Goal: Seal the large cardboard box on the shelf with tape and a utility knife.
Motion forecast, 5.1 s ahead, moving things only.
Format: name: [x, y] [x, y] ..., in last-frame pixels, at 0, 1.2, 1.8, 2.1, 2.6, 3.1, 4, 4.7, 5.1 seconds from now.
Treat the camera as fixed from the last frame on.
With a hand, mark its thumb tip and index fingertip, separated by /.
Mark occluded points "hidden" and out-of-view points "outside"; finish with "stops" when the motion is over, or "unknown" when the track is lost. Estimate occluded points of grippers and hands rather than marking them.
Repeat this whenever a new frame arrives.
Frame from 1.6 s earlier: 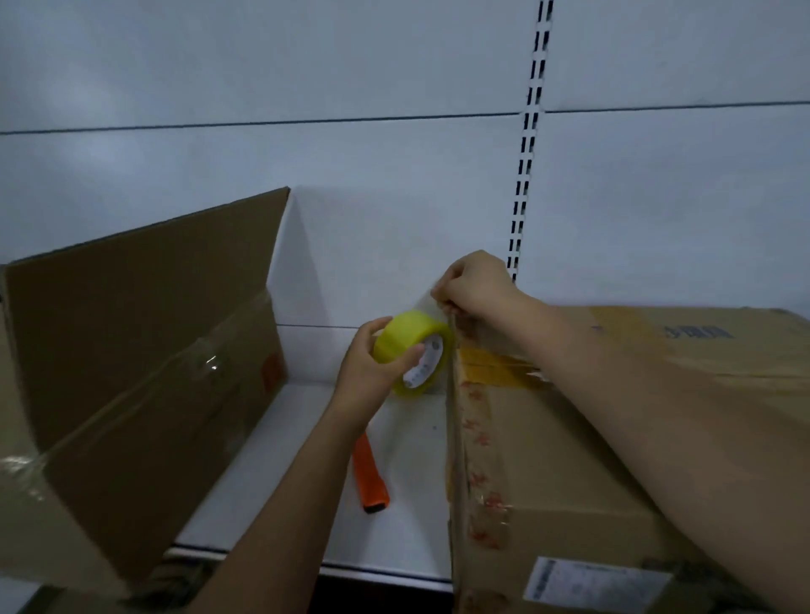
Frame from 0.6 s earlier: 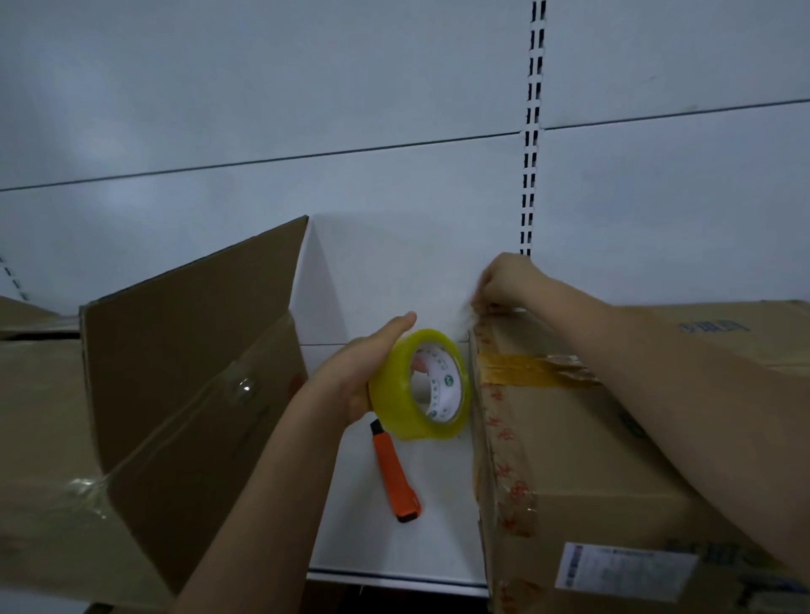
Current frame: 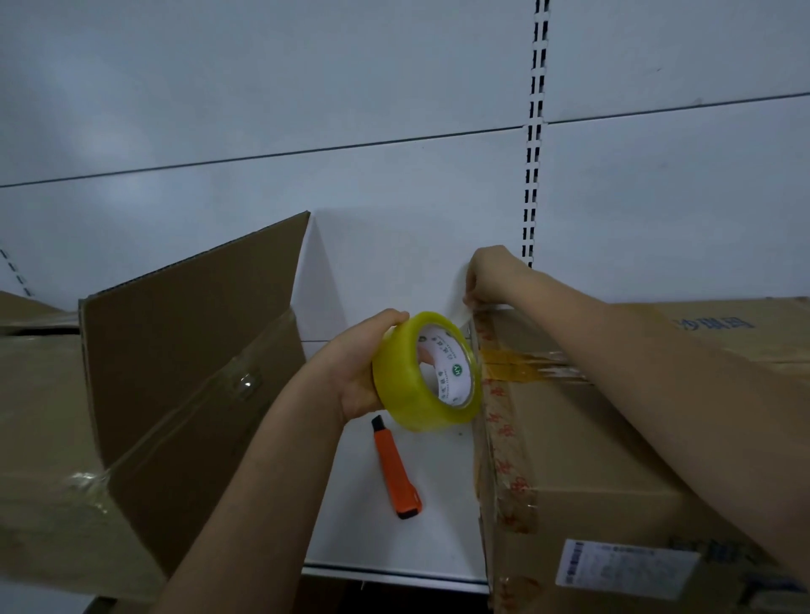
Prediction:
yellowish roll of packing tape: [428, 371] [426, 369] [425, 380] [425, 383] [399, 364] [428, 449] outside outside outside
left hand: [415, 322]/[430, 344] [420, 326]/[439, 348] [406, 336]/[418, 356] [390, 343]/[420, 369] [395, 299]/[427, 320] [403, 368]/[459, 395] [470, 486]/[551, 573] [563, 597]/outside [560, 566]/outside
right hand: [469, 297]/[475, 288] [491, 296]/[473, 308] [471, 313]/[465, 320] [462, 319]/[456, 321] [460, 321]/[475, 318] [448, 330]/[474, 330] [463, 301]/[469, 362] [459, 325]/[468, 362] [453, 443]/[494, 481]

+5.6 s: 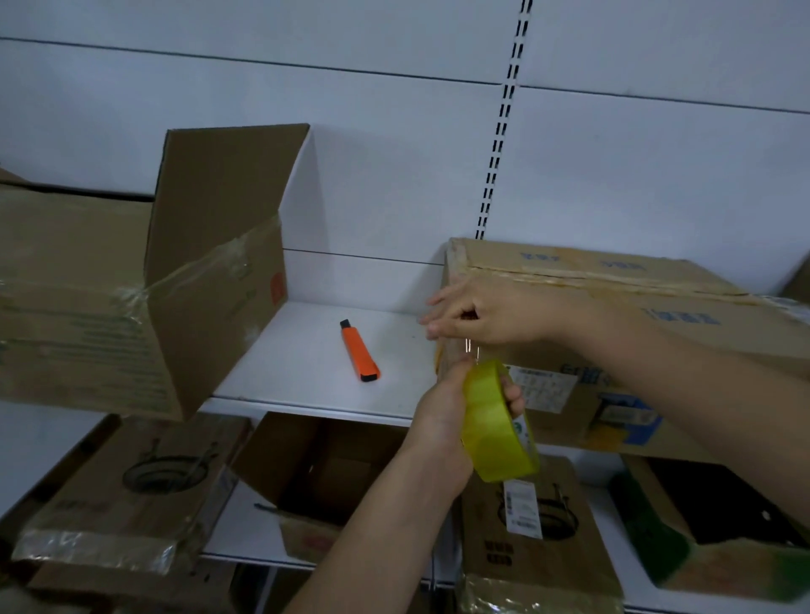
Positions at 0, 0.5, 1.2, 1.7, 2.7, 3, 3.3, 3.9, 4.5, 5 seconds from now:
yellowish roll of packing tape: [497, 423] [484, 418] [474, 435] [487, 420] [518, 439] [517, 438] [517, 439] [526, 523] [460, 440] [315, 450]
orange utility knife: [359, 351] [359, 351] [379, 370] [416, 258] [519, 371] [531, 362] [531, 363] [588, 340] [458, 297] [349, 360]
left hand: [481, 353]/[507, 378] [478, 347]/[506, 376] [445, 373]/[469, 373] [482, 366]/[493, 371] [508, 373]/[515, 372] [503, 372]/[506, 376] [505, 371]/[508, 373] [513, 452]/[519, 458] [455, 379]/[455, 387] [329, 390]/[337, 395]
right hand: [433, 331]/[438, 346] [421, 335]/[419, 333] [366, 376]/[380, 367] [437, 275]/[426, 270] [522, 362]/[493, 360] [531, 357]/[503, 353] [538, 356]/[507, 347] [577, 338]/[547, 310] [470, 341]/[473, 291] [370, 381]/[366, 356]

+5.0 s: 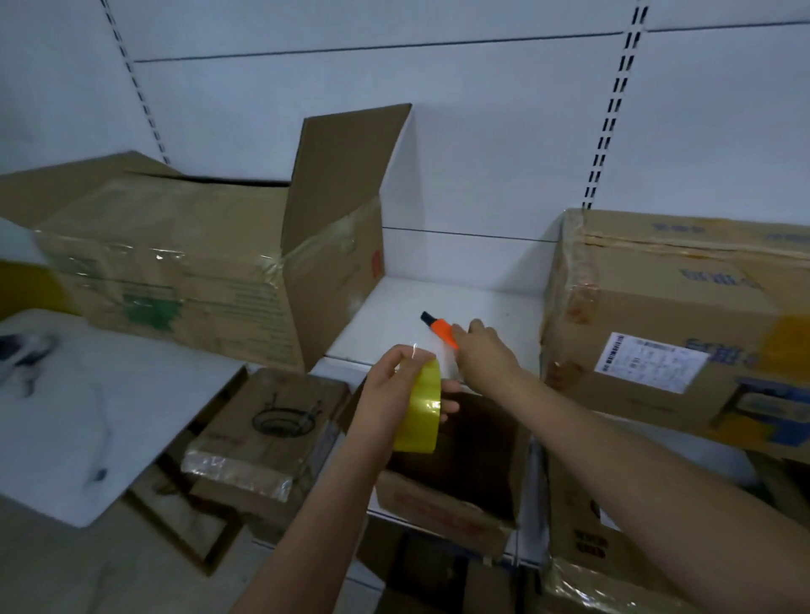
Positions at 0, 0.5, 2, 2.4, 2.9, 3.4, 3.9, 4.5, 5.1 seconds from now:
yellowish roll of packing tape: [418, 405] [400, 416] [421, 378] [421, 378] [421, 378] [421, 378] [421, 378] [421, 378] [383, 403]
orange utility knife: [444, 332] [485, 341] stops
left hand: [429, 355]/[436, 360] [410, 374]/[420, 378] [545, 256]/[546, 258] [587, 242]/[588, 228] [583, 214]/[582, 227] [572, 208]/[555, 212] [566, 214]/[579, 222] [369, 365]/[366, 368] [392, 367]/[386, 379]
right hand: [463, 353]/[459, 329] [407, 364]/[420, 371] [611, 224]/[605, 208] [627, 256]/[624, 235] [627, 253]/[618, 230] [622, 259]/[598, 236] [620, 261]/[595, 238] [429, 313]/[418, 310] [441, 363]/[422, 337]

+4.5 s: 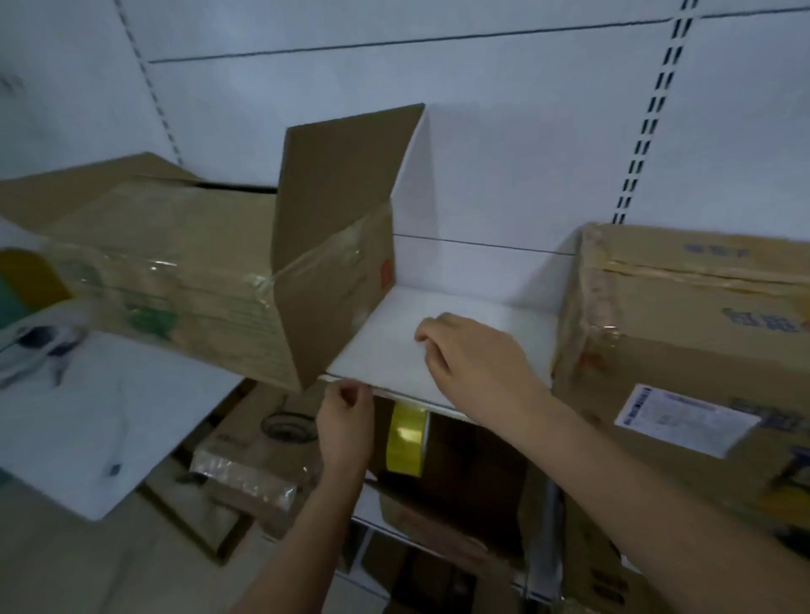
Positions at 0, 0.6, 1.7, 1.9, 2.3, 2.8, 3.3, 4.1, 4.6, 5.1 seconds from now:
yellowish roll of packing tape: [408, 439] [365, 454] outside outside outside hidden hidden hidden hidden hidden
large cardboard box with blue print: [709, 361] [709, 361] [795, 390] [752, 383] [754, 377] [746, 389] outside outside stops
left hand: [368, 387]/[365, 391] [392, 393]/[383, 407] outside outside outside outside outside unknown
right hand: [430, 340]/[420, 335] [448, 387]/[428, 357] outside unknown

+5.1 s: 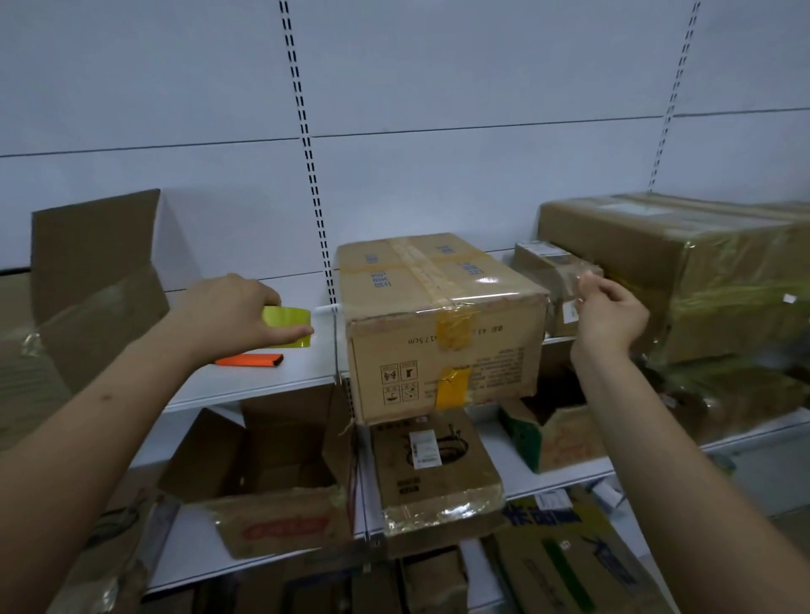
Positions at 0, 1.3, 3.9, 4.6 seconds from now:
yellowish roll of packing tape: [278, 328] [321, 338] [316, 345] [343, 374]
orange utility knife: [247, 361] hidden [313, 415] [394, 376]
left hand: [317, 330]/[275, 323] [359, 331]/[323, 342] [292, 355]/[312, 328] [368, 339]/[375, 330]
right hand: [583, 274]/[579, 278] [510, 297]/[501, 279] [295, 413]/[314, 409] [375, 399]/[400, 382]

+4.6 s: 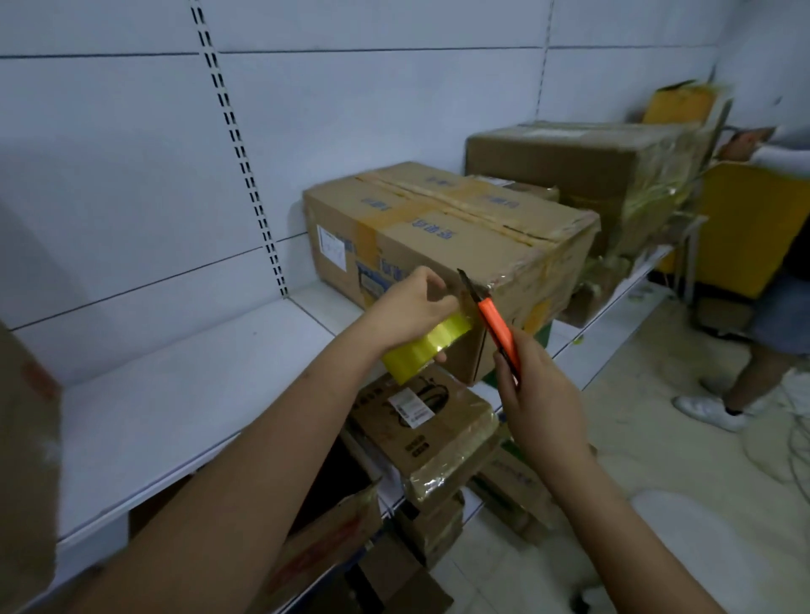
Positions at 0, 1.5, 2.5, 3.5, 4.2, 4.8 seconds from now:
yellowish roll of packing tape: [428, 346] [382, 336] [302, 383] [219, 342] [280, 299] [323, 277]
orange utility knife: [496, 327] [479, 326] [285, 295] [328, 264] [446, 186] [510, 162]
large cardboard box with blue print: [449, 260] [449, 260] [448, 288] [342, 275] [384, 258] [412, 247]
left hand: [458, 296]/[445, 286] [412, 288]/[411, 297] [300, 330]/[311, 330] [194, 308]/[197, 315] [314, 274]/[270, 278] [358, 257]/[320, 254]
right hand: [493, 357]/[501, 331] [483, 351]/[489, 316] [317, 333]/[324, 297] [311, 288]/[318, 264] [451, 201]/[453, 179] [508, 183]/[512, 188]

